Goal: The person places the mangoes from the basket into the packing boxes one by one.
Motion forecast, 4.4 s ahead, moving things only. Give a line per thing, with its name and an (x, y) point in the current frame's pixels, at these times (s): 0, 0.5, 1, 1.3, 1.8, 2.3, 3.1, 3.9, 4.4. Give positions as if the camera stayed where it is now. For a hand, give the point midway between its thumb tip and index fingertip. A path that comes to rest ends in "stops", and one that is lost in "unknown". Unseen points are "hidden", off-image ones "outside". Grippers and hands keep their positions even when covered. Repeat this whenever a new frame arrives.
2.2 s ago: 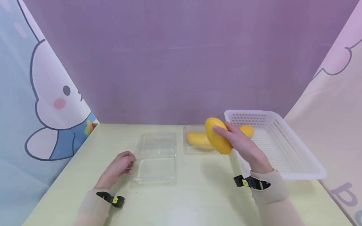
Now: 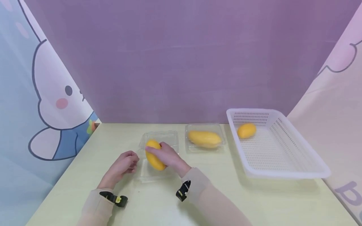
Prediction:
yellow mango: (155, 155) (154, 161) (153, 165) stops
right hand: (149, 149) (149, 156) (149, 159) (148, 164) (152, 162) (159, 158) (189, 142) (225, 118) (244, 115)

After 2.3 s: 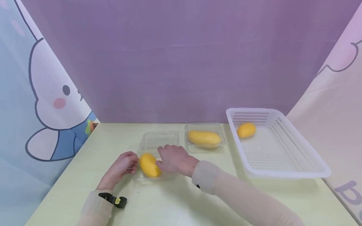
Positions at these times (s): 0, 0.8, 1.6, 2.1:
right hand: (158, 158) (189, 141) (225, 117) (244, 114)

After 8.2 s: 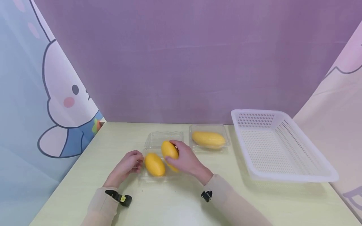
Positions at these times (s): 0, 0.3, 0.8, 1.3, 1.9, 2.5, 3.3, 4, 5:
yellow mango: (171, 156) (169, 160) (170, 162) stops
right hand: (166, 149) (164, 154) (166, 161) (172, 147) (180, 153) (180, 145) (182, 132) (184, 130) (184, 146)

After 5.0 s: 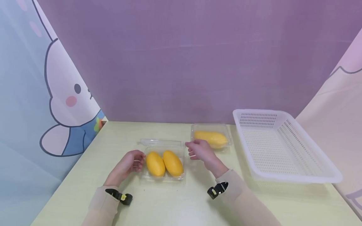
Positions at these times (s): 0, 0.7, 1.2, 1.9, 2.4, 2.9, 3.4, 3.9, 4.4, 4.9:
yellow mango: (156, 164) (156, 164) (156, 164) (156, 164) (156, 164) (156, 164) (156, 164) (157, 161) (158, 158) (159, 154)
yellow mango: (173, 163) (173, 163) (173, 163) (173, 163) (173, 163) (173, 163) (173, 163) (174, 160) (175, 157) (175, 154)
clear plastic clamshell box: (164, 164) (164, 163) (164, 164) (164, 164) (164, 164) (164, 164) (164, 163) (165, 161) (166, 157) (167, 154)
right hand: (185, 145) (183, 158) (183, 160) (184, 166) (183, 177) (181, 179) (182, 179) (182, 176) (182, 170) (182, 166)

